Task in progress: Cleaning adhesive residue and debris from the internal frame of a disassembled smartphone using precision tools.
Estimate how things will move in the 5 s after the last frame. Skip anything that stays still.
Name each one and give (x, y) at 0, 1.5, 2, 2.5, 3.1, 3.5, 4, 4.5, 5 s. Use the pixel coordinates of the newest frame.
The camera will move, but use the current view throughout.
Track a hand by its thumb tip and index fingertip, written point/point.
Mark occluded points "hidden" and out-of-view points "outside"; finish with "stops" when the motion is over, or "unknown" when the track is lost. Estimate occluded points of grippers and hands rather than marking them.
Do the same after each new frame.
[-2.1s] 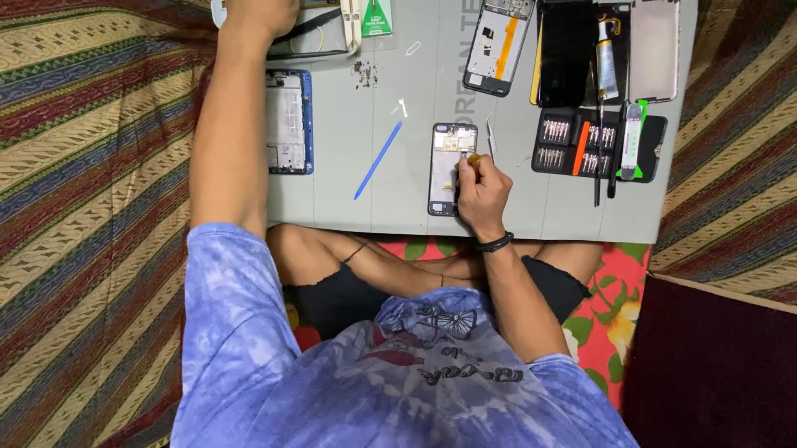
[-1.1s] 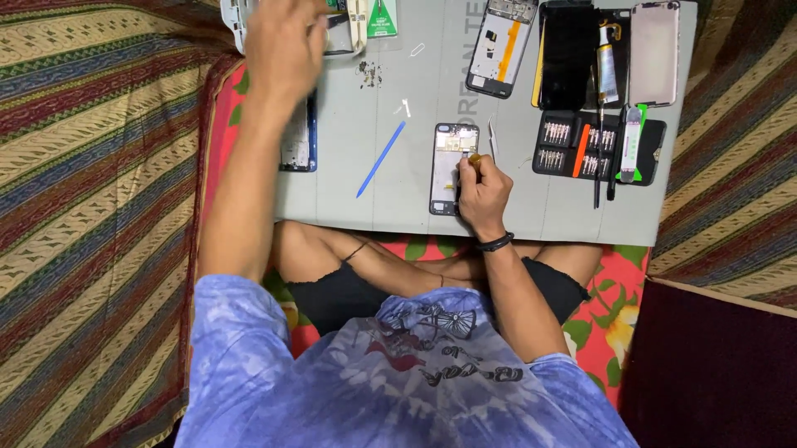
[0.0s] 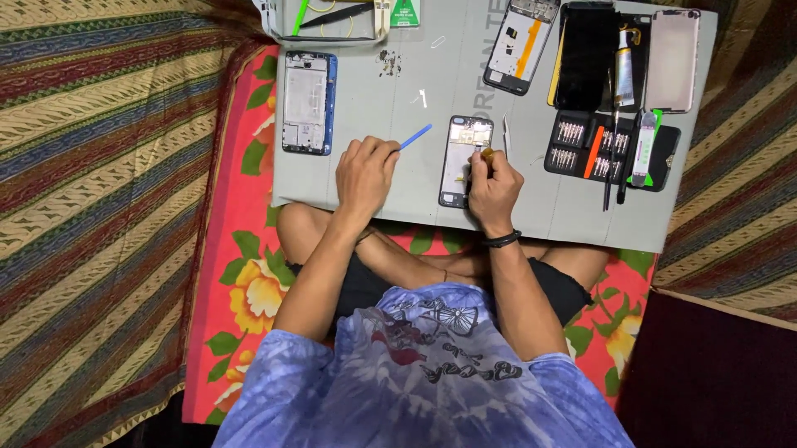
gold precision screwdriver: (487, 154) (503, 178) (466, 186) (460, 187) (467, 176) (472, 168) (478, 157) (485, 145) (498, 140)
left hand: (398, 154)/(398, 151) (456, 198)/(448, 178) stops
right hand: (479, 152)/(475, 166) (496, 179)/(502, 174) (472, 187)/(472, 186) (472, 186)/(472, 185) (467, 172)/(471, 175) (471, 164)/(479, 170) (482, 144)/(509, 169) (493, 137)/(508, 161) (494, 143)/(504, 144)

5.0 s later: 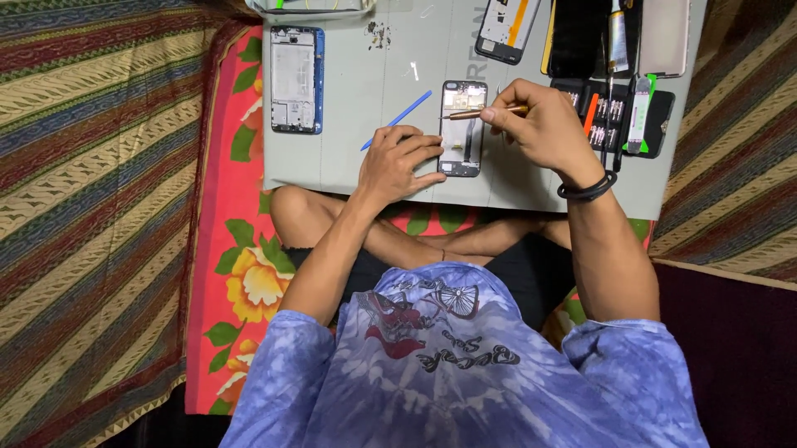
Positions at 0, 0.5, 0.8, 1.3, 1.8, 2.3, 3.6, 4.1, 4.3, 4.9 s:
gold precision screwdriver: (488, 112) (488, 112) (497, 97) (538, 58) (465, 144) (453, 161) hidden hidden (493, 93) outside
phone frame with orange flex cable: (507, 25) (507, 25) (507, 25) (507, 25) (507, 25) (507, 25) (507, 25) (507, 25) (507, 25) outside
left hand: (444, 175)/(440, 151) (443, 175)/(440, 151) (443, 174)/(439, 152) (443, 175)/(438, 152) (450, 174)/(440, 152) (450, 174)/(441, 153) (442, 161)/(433, 148) (450, 148)/(445, 132) stops
right hand: (484, 115)/(495, 116) (485, 121)/(490, 111) (499, 101)/(504, 96) (572, 54)/(563, 62) (467, 143)/(471, 139) (462, 158)/(470, 161) (453, 143)/(450, 142) (456, 130)/(461, 125) (481, 97)/(481, 85) (492, 7)/outside

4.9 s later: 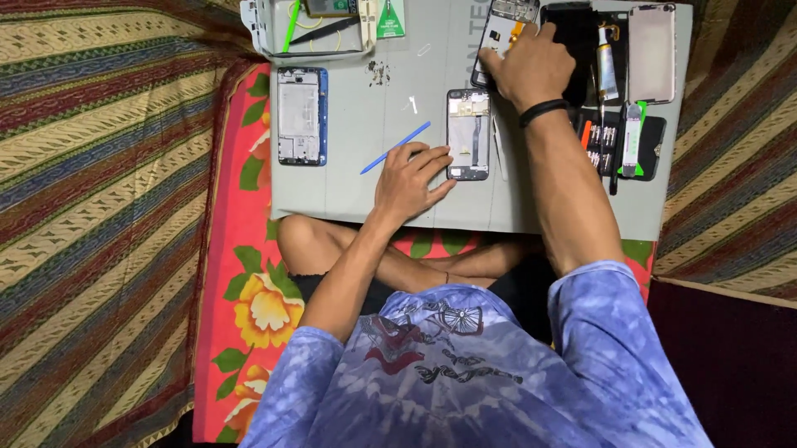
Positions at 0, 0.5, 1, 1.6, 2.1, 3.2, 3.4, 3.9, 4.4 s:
gold precision screwdriver: (516, 35) (494, 33) (502, 23) (527, 4) (511, 156) (543, 123) (558, 150) (517, 147) (532, 115)
black phone frame with grey flex cable: (468, 134) (468, 134) (468, 134) (468, 134) (476, 129) (484, 105) stops
phone frame with orange flex cable: (501, 40) (481, 19) (483, 17) (487, 15) (489, 31) stops
thin silver metal pry tool: (499, 147) (499, 147) (499, 147) (499, 147) (499, 147) (499, 147) (499, 147) (505, 143) (513, 115)
left hand: (453, 179)/(450, 158) (454, 180)/(452, 159) (454, 179)/(452, 158) (453, 178)/(450, 157) (461, 172)/(458, 152) (459, 154)/(459, 134) stops
right hand: (488, 47)/(536, 37) (493, 61)/(499, 15) (502, 57)/(496, 13) (505, 31)/outside (500, 166)/(511, 152) (529, 128)/(533, 124) (541, 153)/(545, 148) (501, 152)/(520, 156) (522, 124)/(532, 123)

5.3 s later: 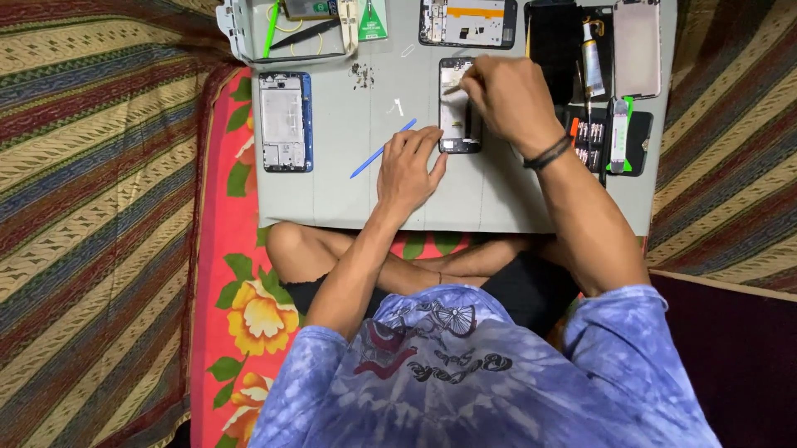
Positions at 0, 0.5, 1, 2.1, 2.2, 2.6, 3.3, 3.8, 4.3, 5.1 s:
gold precision screwdriver: (458, 87) (459, 136) (450, 142) hidden hidden hidden hidden hidden hidden (474, 140)
left hand: (442, 153)/(439, 129) (448, 152)/(441, 136) (447, 155)/(441, 137) (445, 157)/(434, 131) (440, 154)/(434, 126) (424, 127)/(439, 113) (422, 129)/(445, 121) (421, 130)/(445, 122) stops
right hand: (469, 83)/(472, 80) (472, 133)/(473, 134) (462, 132)/(464, 135) (444, 130)/(443, 114) (449, 127)/(442, 108) (455, 127)/(454, 111) (459, 129)/(455, 113) (457, 129)/(457, 115) (456, 130)/(457, 117) (471, 147)/(473, 138)

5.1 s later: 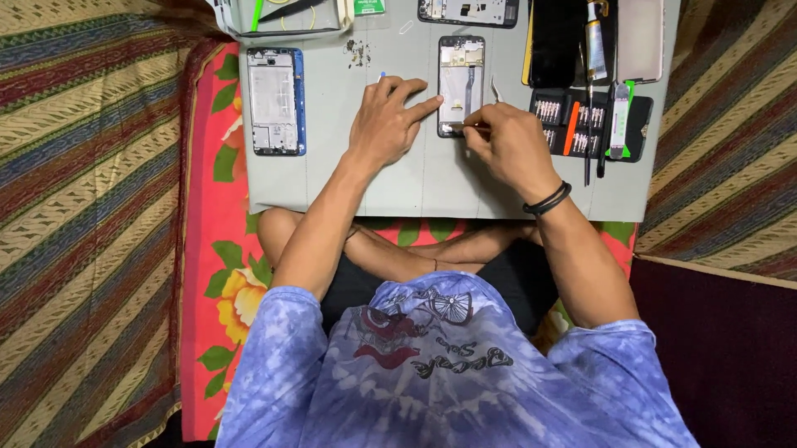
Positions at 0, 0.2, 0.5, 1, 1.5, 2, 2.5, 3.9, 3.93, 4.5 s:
gold precision screwdriver: (473, 126) (476, 123) (470, 122) (488, 112) (496, 113) (486, 118) (498, 122) (482, 152) stops
left hand: (415, 119)/(440, 102) (415, 116)/(437, 101) (432, 120)/(438, 102) (436, 111)/(433, 111) (441, 111)/(448, 98) (445, 112)/(442, 106) (446, 102)/(439, 102) outside outside (472, 13)/(471, 9)
right hand: (470, 133)/(473, 124) (472, 129)/(473, 121) (464, 127)/(464, 119) (486, 117)/(487, 109) (491, 117)/(494, 109) (485, 121)/(488, 116) (495, 124)/(498, 119) (479, 151)/(481, 144) stops

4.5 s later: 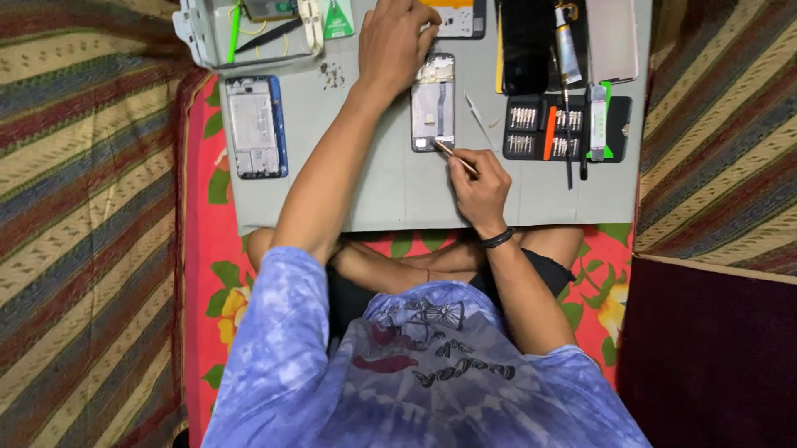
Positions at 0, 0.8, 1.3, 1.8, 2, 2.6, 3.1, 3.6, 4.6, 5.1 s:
gold precision screwdriver: (457, 158) (445, 150) (452, 150) (440, 144) (434, 141) hidden hidden hidden hidden hidden
left hand: (434, 28)/(434, 23) (412, 148)/(410, 128) stops
right hand: (454, 158)/(456, 152) (443, 152)/(445, 147) (446, 148)/(450, 147) (438, 140)/(446, 142) (438, 140)/(445, 142) (441, 133)/(453, 134) (444, 127)/(451, 132) (435, 128)/(437, 123) (429, 130)/(424, 105) (435, 134)/(429, 116)

